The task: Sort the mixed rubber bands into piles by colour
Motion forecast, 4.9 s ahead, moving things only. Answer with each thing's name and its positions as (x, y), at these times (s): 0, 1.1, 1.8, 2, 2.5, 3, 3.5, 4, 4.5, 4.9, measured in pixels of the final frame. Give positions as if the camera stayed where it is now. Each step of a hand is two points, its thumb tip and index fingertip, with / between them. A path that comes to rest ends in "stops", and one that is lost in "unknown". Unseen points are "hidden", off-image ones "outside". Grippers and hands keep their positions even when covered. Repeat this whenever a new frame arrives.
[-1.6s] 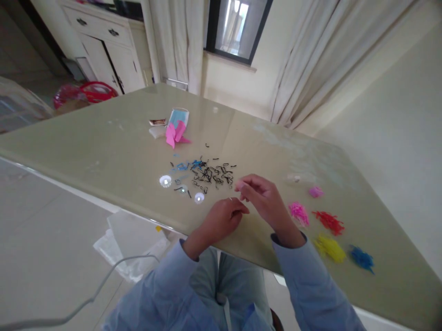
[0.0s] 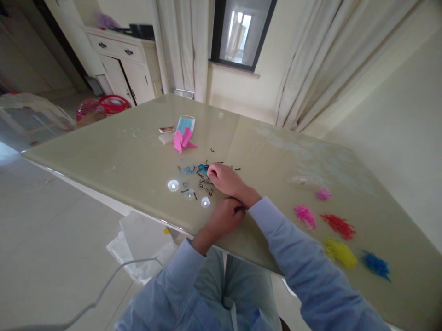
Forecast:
blue rubber band: (208, 172) (319, 206) (381, 241) (412, 259) hidden hidden hidden hidden hidden hidden
left hand: (241, 210)/(250, 213) (240, 208)/(247, 209) (242, 209)/(244, 209) (243, 209)/(243, 209) (242, 210)/(242, 209) (242, 210)/(243, 210) (235, 207)/(239, 207) (188, 183)/(186, 180) (178, 181)/(180, 181) (175, 175)/(175, 170)
right hand: (209, 172)/(208, 176) (321, 211)/(315, 216) (383, 248)/(378, 254) (416, 268)/(407, 272) (398, 273)/(390, 274) (397, 272)/(389, 272) (273, 242)/(268, 235) (280, 234)/(273, 234) stops

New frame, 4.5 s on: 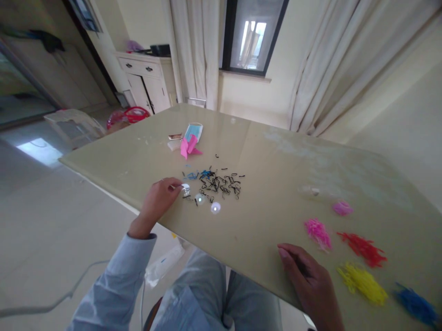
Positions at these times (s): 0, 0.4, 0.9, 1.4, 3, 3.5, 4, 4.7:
blue rubber band: hidden hidden hidden (206, 187) outside hidden hidden hidden
left hand: (181, 187)/(183, 187) (177, 181)/(179, 176) (182, 187)/(184, 190) (211, 191)/(206, 196) (426, 288)/(431, 295) (423, 291)/(422, 295) (419, 281)/(411, 285) (252, 223)/(253, 227)
right hand: (282, 253)/(278, 250) (282, 254)/(279, 251) (283, 255)/(280, 251) (282, 253)/(278, 251) (266, 256)/(268, 234) unknown

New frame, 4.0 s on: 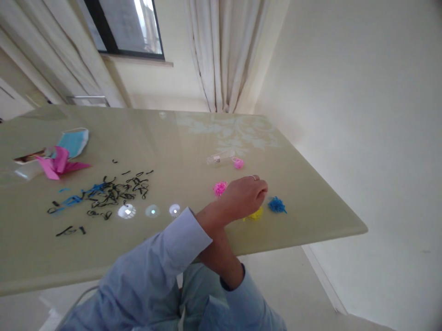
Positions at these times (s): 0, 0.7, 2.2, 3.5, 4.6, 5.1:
blue rubber band: hidden hidden (66, 192) (90, 180) (165, 165) (189, 158)
left hand: (263, 192)/(263, 196) (154, 215)/(159, 218) (146, 218)/(157, 212) (147, 214)/(154, 217) (149, 220)/(159, 219) (150, 208)/(156, 207)

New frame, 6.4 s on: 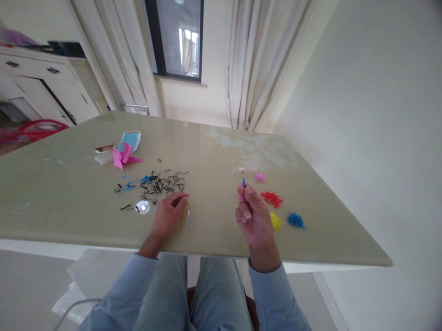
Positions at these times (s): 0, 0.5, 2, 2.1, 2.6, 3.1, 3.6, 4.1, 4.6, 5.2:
blue rubber band: (244, 183) (258, 189) hidden hidden hidden hidden hidden hidden hidden hidden
blue rubber band: hidden hidden hidden hidden hidden hidden (120, 181) (133, 181) (189, 183) (212, 190)
left hand: (188, 198)/(189, 196) (188, 204)/(189, 201) (174, 213)/(178, 210) (159, 211)/(164, 207) (115, 195)/(119, 189) (115, 187)/(120, 188) (115, 182)/(119, 183) (130, 182)/(134, 182) (188, 187)/(188, 183) (209, 195)/(208, 188)
right hand: (246, 190)/(245, 188) (258, 198)/(258, 194) (305, 229)/(306, 225) (297, 228)/(299, 224) (216, 224)/(216, 219) (218, 227)/(218, 222) (217, 227)/(216, 223) (218, 228)/(217, 224) (222, 211)/(221, 211) (223, 212)/(221, 213)

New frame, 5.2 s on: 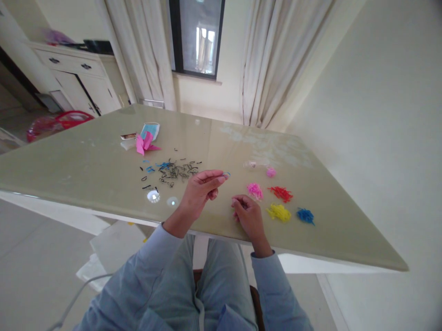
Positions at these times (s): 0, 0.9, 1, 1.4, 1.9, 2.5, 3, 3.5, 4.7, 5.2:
left hand: (225, 179)/(223, 174) (303, 205)/(306, 210) (304, 206)/(306, 211) (302, 205)/(304, 210) (266, 184)/(271, 184) (205, 197)/(209, 197) (192, 187)/(193, 185) (187, 186)/(187, 179) (195, 191)/(197, 188) (195, 195)/(200, 194)

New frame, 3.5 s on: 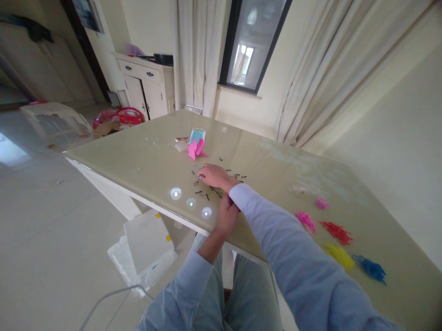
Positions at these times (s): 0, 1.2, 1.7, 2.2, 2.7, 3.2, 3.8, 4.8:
blue rubber band: hidden (212, 173) (220, 168) (261, 180) (284, 192) (302, 208) (424, 282) hidden
left hand: (240, 201)/(240, 194) (248, 208)/(250, 205) (249, 214)/(254, 214) (252, 204)/(251, 205) (251, 202)/(251, 201) (250, 201)/(248, 199) stops
right hand: (201, 176)/(200, 179) (213, 172)/(211, 174) (218, 169)/(217, 170) (267, 182)/(263, 182) (291, 196)/(283, 196) (310, 210)/(302, 211) (431, 286)/(422, 284) (420, 296)/(403, 284)

